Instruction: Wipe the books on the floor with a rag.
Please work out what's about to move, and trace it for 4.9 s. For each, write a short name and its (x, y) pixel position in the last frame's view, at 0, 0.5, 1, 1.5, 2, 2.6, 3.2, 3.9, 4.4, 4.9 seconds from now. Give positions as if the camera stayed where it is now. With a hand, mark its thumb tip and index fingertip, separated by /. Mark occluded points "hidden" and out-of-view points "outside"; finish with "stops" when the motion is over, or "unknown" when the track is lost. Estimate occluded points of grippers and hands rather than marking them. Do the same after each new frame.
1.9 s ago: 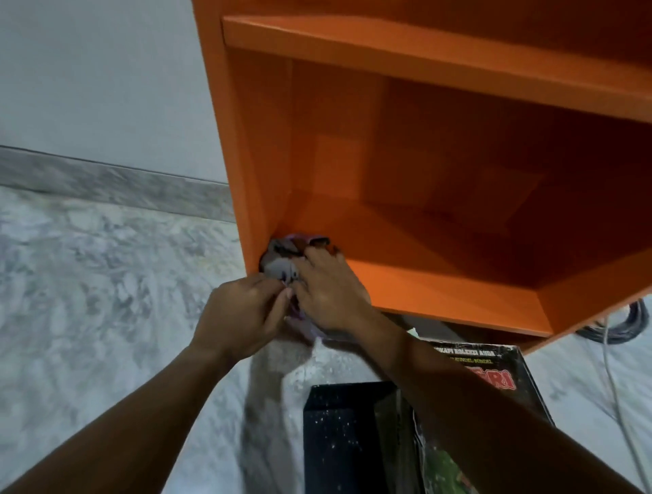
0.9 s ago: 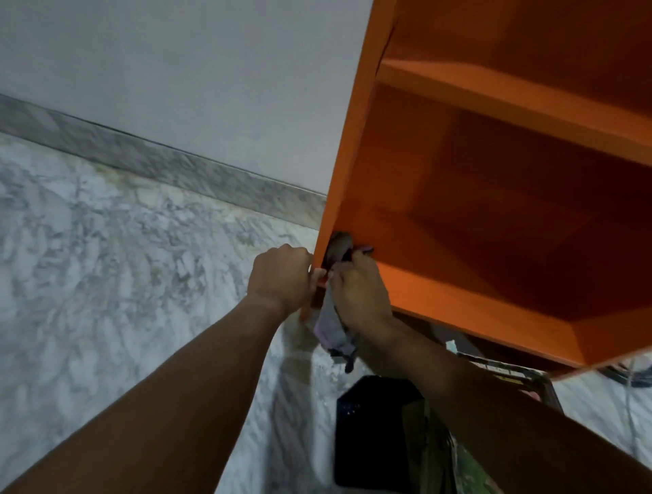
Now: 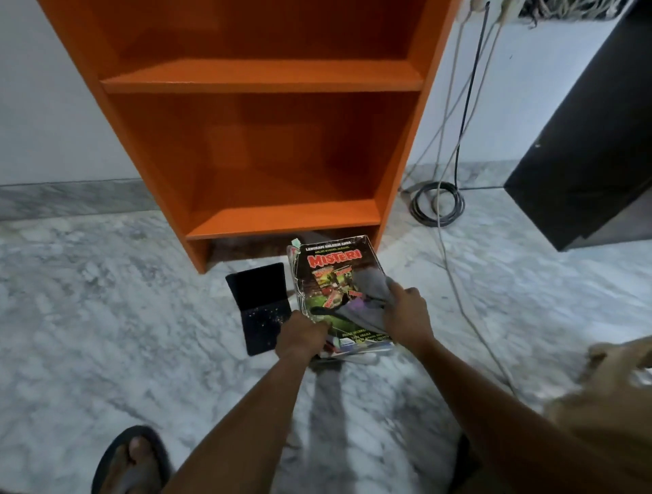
gray and purple rag: (367, 300) (359, 315) (317, 268) (387, 275) (398, 288) (368, 262) (342, 248) (391, 284) (456, 187) (385, 217)
worn Misteri magazine: (338, 290) (344, 291) (344, 318) (352, 295) (343, 265) (324, 235) (325, 254) (305, 238) (363, 237) (350, 320)
left hand: (330, 322)/(319, 328) (326, 313)/(317, 298) (308, 334)/(316, 322) (315, 315)/(321, 273) (303, 290)/(307, 265) (354, 225)/(339, 212) (325, 257)/(339, 240) (289, 233)/(282, 210) (336, 298)/(334, 311) (328, 273)/(332, 271)
right hand: (387, 300)/(387, 287) (361, 325)/(367, 312) (331, 267)/(324, 274) (397, 282)/(404, 279) (383, 283)/(378, 273) (352, 281)/(351, 286) (345, 271)/(341, 267) (379, 268)/(374, 269) (424, 216)/(429, 211) (386, 265)/(378, 239)

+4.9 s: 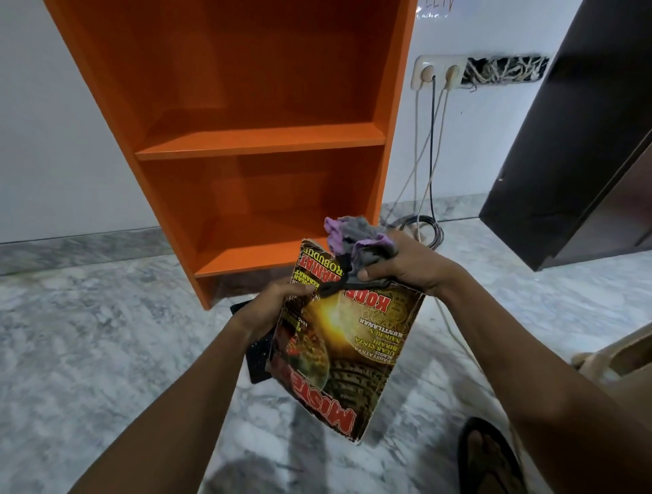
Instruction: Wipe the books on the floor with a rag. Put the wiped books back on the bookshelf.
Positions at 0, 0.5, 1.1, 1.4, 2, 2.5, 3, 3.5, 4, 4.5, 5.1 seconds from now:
gray and purple rag: (358, 240) (337, 225) (366, 288) (377, 318) (321, 263) (351, 221) (341, 263) (313, 160) (266, 62) (235, 114) (240, 134)
worn Misteri magazine: (341, 336) (337, 311) (315, 277) (324, 287) (314, 251) (313, 290) (238, 239) (185, 133) outside (104, 19) (98, 1)
left hand: (316, 290)/(321, 290) (313, 264)/(321, 269) (301, 239)/(314, 244) (289, 241)/(305, 245) (300, 227)/(323, 251) (286, 234)/(313, 246) (200, 199)/(224, 211) (203, 204)/(200, 187) (128, 58)/(117, 40) (124, 68)/(124, 59) (141, 92)/(133, 87)
right hand: (362, 279)/(354, 258) (336, 262)/(336, 236) (362, 289)/(353, 289) (357, 298)/(356, 298) (307, 296)/(316, 291) (352, 245)/(340, 260) (329, 251)/(320, 262) (300, 161)/(296, 156) (257, 57)/(270, 66) (227, 88)/(242, 94) (234, 125)/(241, 107)

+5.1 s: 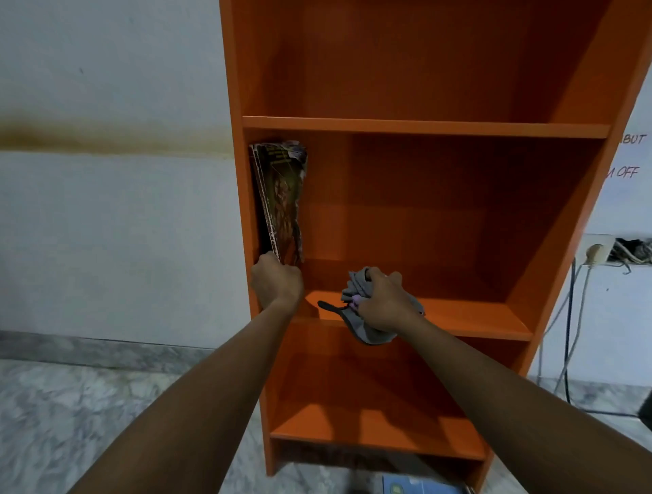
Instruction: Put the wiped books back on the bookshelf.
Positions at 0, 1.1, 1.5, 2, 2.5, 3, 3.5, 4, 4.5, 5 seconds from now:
gray and purple rag: (362, 306) (428, 388) outside outside outside outside outside outside (511, 442) outside
blue math textbook: (420, 486) (420, 486) (420, 486) outside outside (434, 478) (425, 438) (370, 400) outside (361, 427)
left hand: (283, 263)/(277, 256) (351, 444)/(346, 435) outside outside outside outside (460, 491)/(401, 427) (397, 438)/(392, 428) outside (335, 412)/(371, 402)
right hand: (358, 298)/(366, 278) (444, 411)/(444, 409) outside outside outside outside outside outside (499, 461)/(496, 421) outside

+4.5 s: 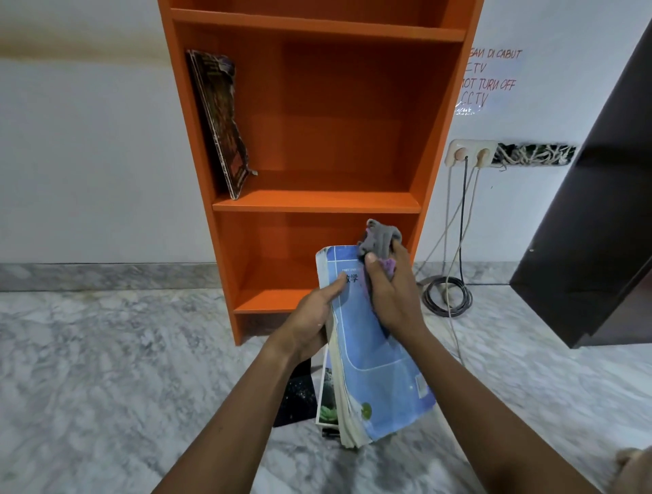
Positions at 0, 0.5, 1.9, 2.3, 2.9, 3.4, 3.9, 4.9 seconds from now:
gray and purple rag: (379, 244) (376, 356) (358, 270) (400, 319) (365, 251) (335, 182) (291, 182) (312, 216)
blue math textbook: (372, 346) (303, 291) (347, 309) (334, 280) (308, 265) (269, 125) (232, 110) (233, 132)
left hand: (346, 276)/(367, 281) (270, 239)/(297, 239) (337, 277)/(342, 287) (311, 254)/(316, 258) (287, 293)/(287, 277) (268, 166)/(267, 152) (232, 149)/(227, 146) (245, 197)/(231, 190)
right hand: (369, 251)/(374, 238) (358, 318)/(351, 323) (351, 264)/(347, 253) (364, 287)/(351, 301) (349, 260)/(365, 263) (330, 159)/(345, 169) (285, 159)/(292, 166) (301, 188)/(320, 189)

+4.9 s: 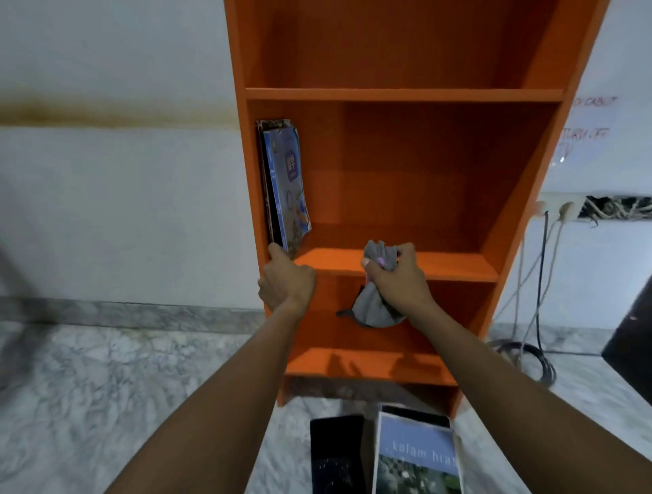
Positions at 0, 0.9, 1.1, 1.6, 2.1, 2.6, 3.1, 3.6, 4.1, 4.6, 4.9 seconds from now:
gray and purple rag: (375, 290) outside outside (465, 427) (485, 401) (401, 433) (480, 385) (481, 490) (397, 415) (418, 409) (453, 454)
kolam hias garden book: (418, 458) (425, 486) outside outside outside (445, 446) outside (438, 419) (377, 398) (409, 488) (386, 412)
left hand: (302, 264)/(288, 256) outside outside/(402, 480) outside/(440, 465) outside/(455, 452) (401, 457)/(415, 425) outside/(453, 437) (384, 418)/(389, 372) (402, 374)/(397, 364) (388, 382)/(427, 388) (334, 348)/(371, 344)
right hand: (364, 259)/(385, 258) outside outside (461, 447)/(458, 417) (489, 416)/(492, 389) (400, 451)/(386, 419) (478, 390)/(477, 372) (460, 422)/(447, 428) (396, 435)/(395, 412) (420, 381)/(417, 353) (443, 397)/(425, 398)

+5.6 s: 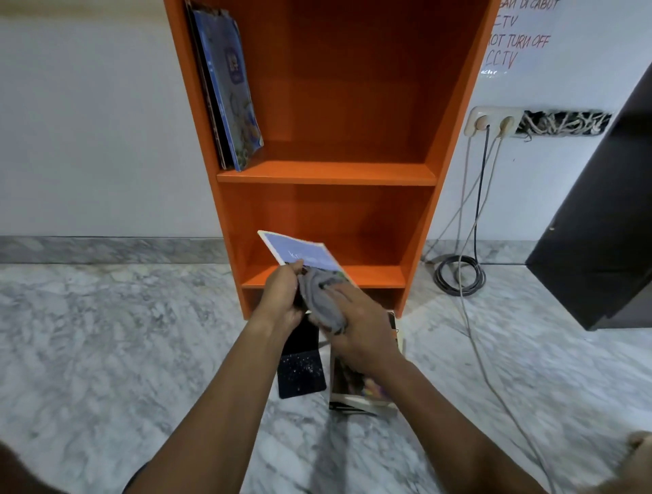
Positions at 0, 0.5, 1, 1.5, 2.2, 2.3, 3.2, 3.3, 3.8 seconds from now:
gray and purple rag: (320, 295) (350, 267) (365, 295) (358, 229) (299, 190) (298, 195) (386, 365) (385, 366) (353, 350)
kolam hias garden book: (303, 263) (329, 263) (318, 249) (304, 188) (236, 100) (237, 100) (250, 142) stops
black Cyber Law book: (359, 377) (359, 377) (359, 377) (359, 377) (359, 377) (359, 377) (359, 377) (359, 377) (374, 329)
left hand: (307, 258)/(321, 270) (312, 244)/(332, 266) (282, 232)/(292, 230) (275, 217)/(272, 217) (241, 120)/(229, 118) (240, 122)/(225, 116) (354, 379)/(345, 385) (353, 372)/(344, 380) (345, 381)/(359, 343)
right hand: (311, 318)/(316, 292) (342, 247)/(354, 226) (368, 242)/(362, 260) (356, 182)/(360, 199) (294, 157)/(299, 172) (294, 162)/(301, 177) (375, 383)/(389, 366) (375, 386)/(384, 375) (354, 371)/(348, 356)

